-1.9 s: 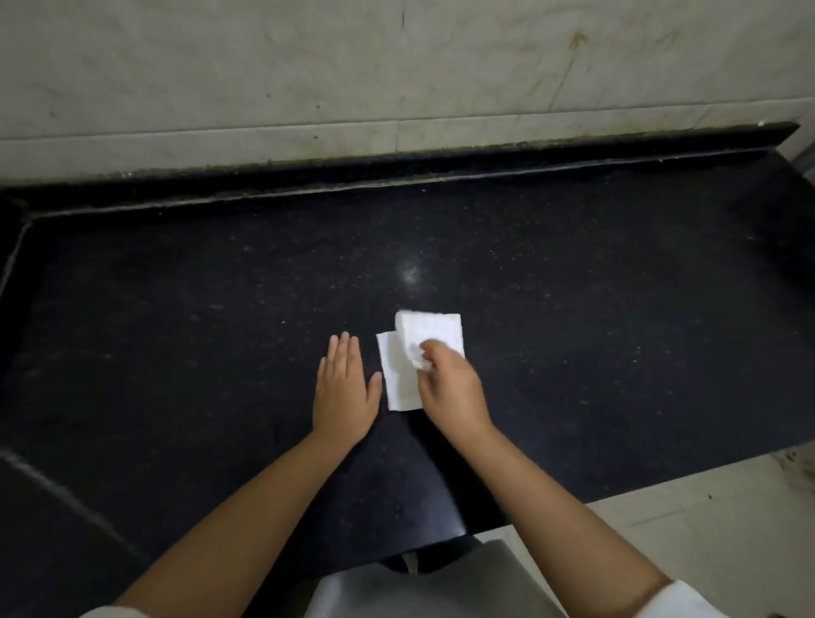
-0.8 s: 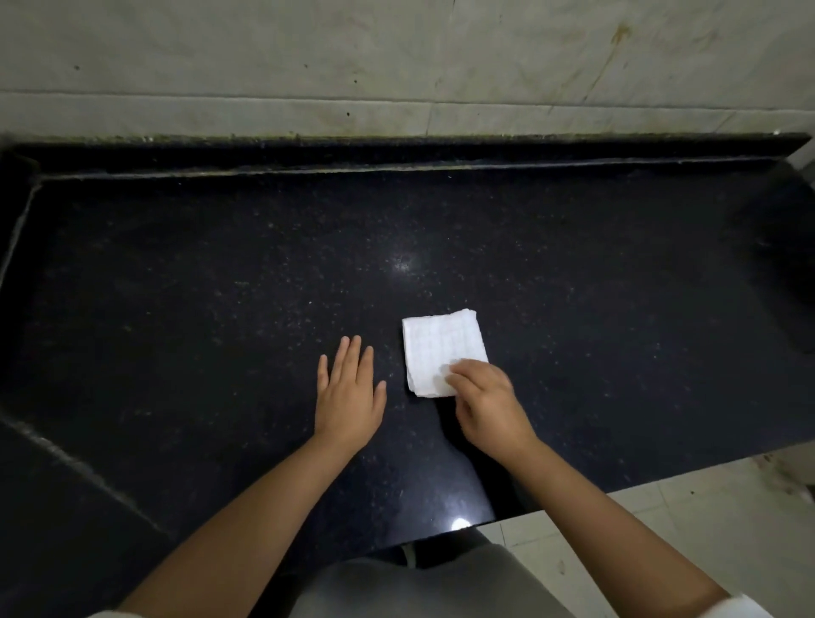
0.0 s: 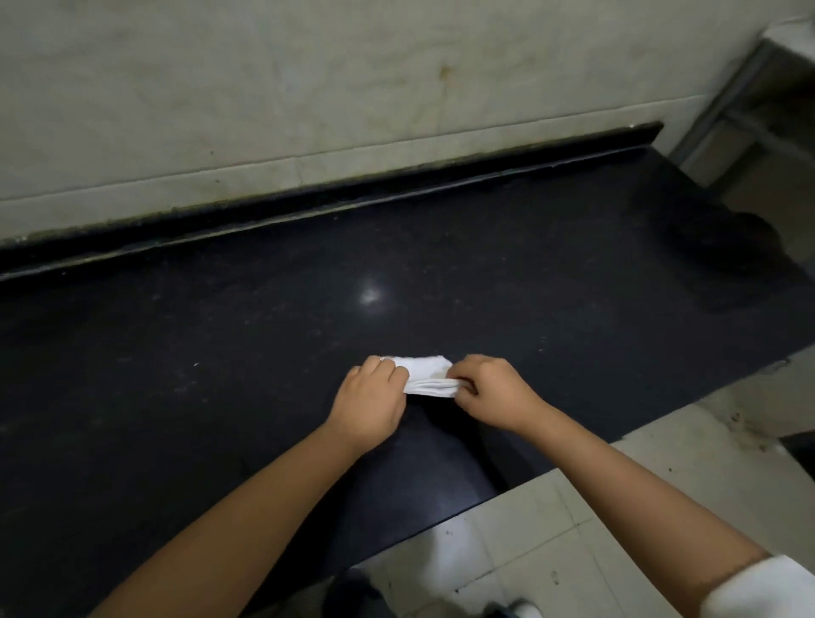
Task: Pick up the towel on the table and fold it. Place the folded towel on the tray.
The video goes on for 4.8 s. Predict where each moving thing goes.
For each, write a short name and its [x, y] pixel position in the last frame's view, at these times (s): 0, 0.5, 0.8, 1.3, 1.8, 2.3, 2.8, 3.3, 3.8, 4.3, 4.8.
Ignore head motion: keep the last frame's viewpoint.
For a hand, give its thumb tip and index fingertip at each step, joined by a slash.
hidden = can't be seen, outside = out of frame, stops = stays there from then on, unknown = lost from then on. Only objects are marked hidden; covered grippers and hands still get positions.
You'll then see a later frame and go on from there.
white square towel: [423, 376] outside outside outside outside outside outside outside hidden hidden hidden
left hand: [394, 395]/[389, 406] [770, 342]/[751, 339] outside outside outside outside outside outside outside unknown
right hand: [460, 382]/[449, 380] outside outside outside outside outside outside outside outside outside unknown

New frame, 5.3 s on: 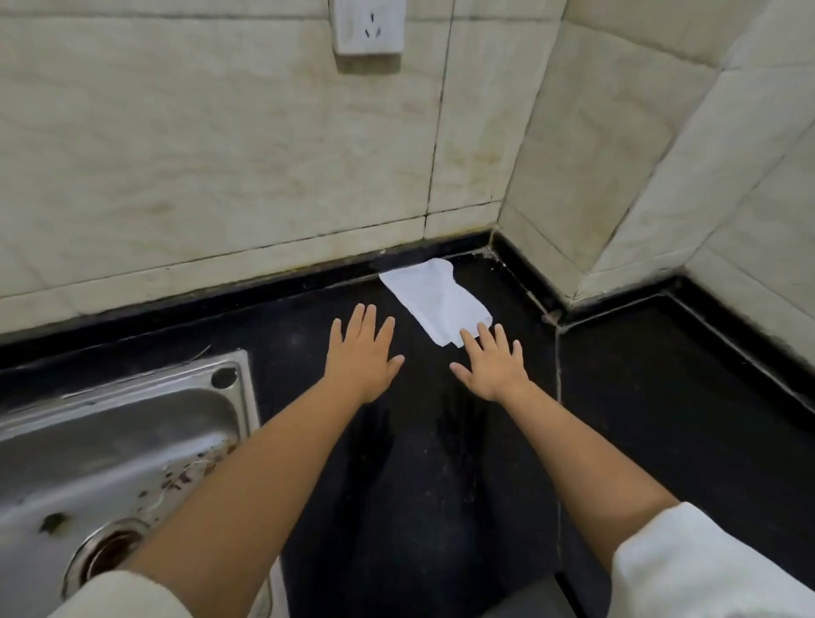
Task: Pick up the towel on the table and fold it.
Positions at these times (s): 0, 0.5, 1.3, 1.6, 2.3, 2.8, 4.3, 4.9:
white square towel: [437, 299] [435, 297] [754, 554] outside outside outside outside outside
left hand: [400, 350]/[389, 309] [396, 364]/[386, 333] [757, 474]/[760, 477] outside outside outside/[761, 615] outside [700, 568]/[701, 527]
right hand: [453, 360]/[464, 327] [444, 328]/[442, 329] outside outside outside outside outside outside

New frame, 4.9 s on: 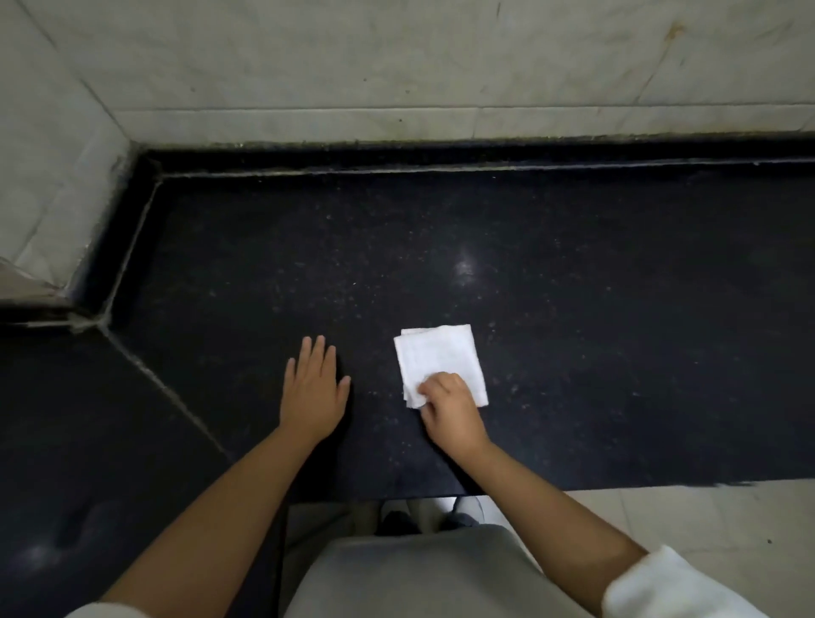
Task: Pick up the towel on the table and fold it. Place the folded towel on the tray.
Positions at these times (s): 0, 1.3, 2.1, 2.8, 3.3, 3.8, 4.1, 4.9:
white square towel: [439, 363] [448, 360] outside outside outside outside outside hidden
left hand: [345, 369]/[328, 339] [439, 433]/[429, 407] outside outside outside outside outside outside
right hand: [427, 405]/[423, 412] [487, 389]/[477, 380] outside outside outside outside outside outside

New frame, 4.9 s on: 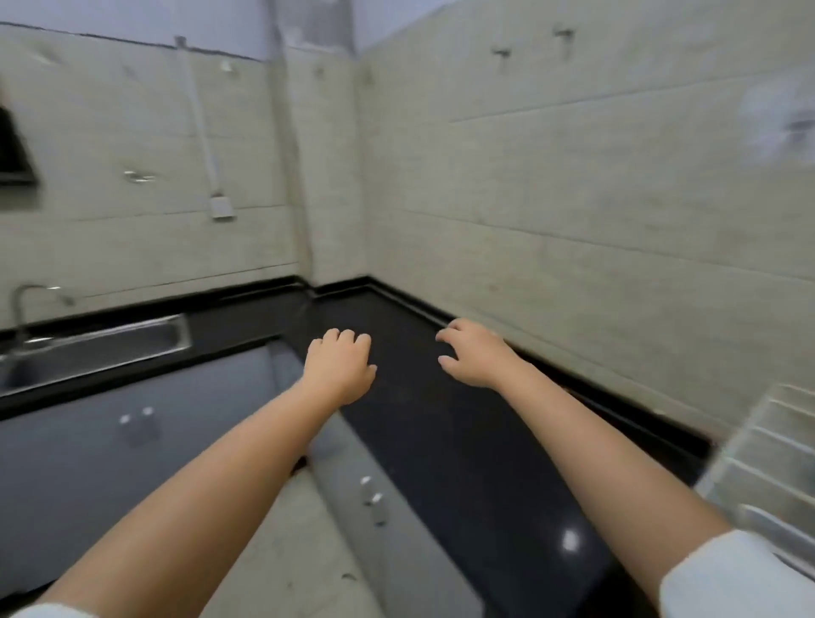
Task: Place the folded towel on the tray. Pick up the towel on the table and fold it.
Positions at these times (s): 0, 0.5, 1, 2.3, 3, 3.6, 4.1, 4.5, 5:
white square towel: hidden outside outside outside [136, 302] [308, 267] [325, 326] [341, 333] [345, 341]
left hand: [374, 359]/[361, 341] [90, 346]/[71, 318] outside outside [128, 289]/[140, 301] [295, 264]/[302, 269] [312, 331]/[306, 329] [340, 320]/[341, 325] [344, 327]/[348, 329]
right hand: [439, 352]/[436, 331] [129, 336]/[142, 305] [12, 337]/[13, 319] outside [164, 283]/[166, 286] [329, 263]/[331, 265] [333, 347]/[327, 341] [369, 336]/[370, 340] [374, 345]/[378, 348]

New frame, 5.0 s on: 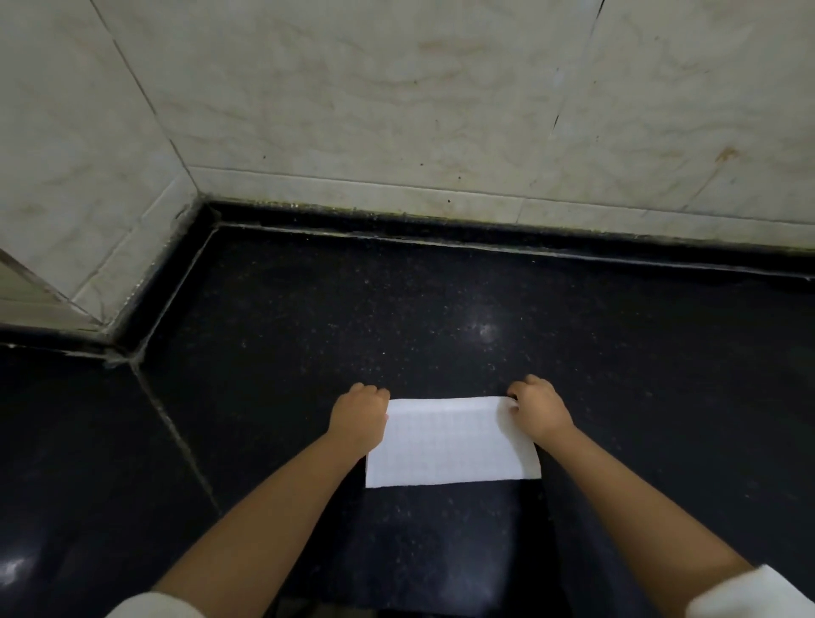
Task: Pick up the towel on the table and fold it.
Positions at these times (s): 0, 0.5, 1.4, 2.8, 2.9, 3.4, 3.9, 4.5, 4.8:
white square towel: [451, 441] [479, 377] [467, 440] [421, 434] [425, 436] outside outside outside outside
left hand: [383, 402]/[382, 394] [389, 409]/[384, 412] [437, 435]/[413, 393] [426, 520]/[413, 487] [424, 512]/[409, 489] outside/[809, 571] outside outside outside
right hand: [520, 399]/[510, 393] [567, 419]/[562, 414] [539, 452]/[541, 454] [467, 481]/[467, 490] [463, 469]/[467, 485] outside outside unknown

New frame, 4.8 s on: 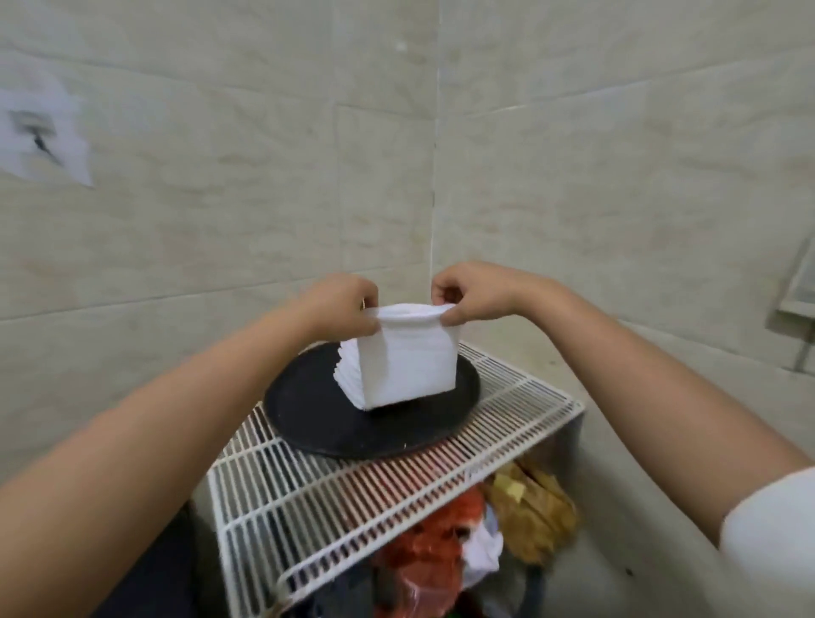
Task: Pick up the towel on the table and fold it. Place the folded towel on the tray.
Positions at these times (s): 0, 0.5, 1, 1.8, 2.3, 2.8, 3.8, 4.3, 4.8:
white square towel: [409, 356] [398, 330] [389, 324] hidden hidden hidden hidden hidden hidden
left hand: [374, 316]/[372, 313] [376, 316]/[376, 312] [368, 346]/[356, 330] unknown
right hand: [444, 318]/[442, 311] [427, 322]/[419, 323] [423, 338]/[410, 333] unknown

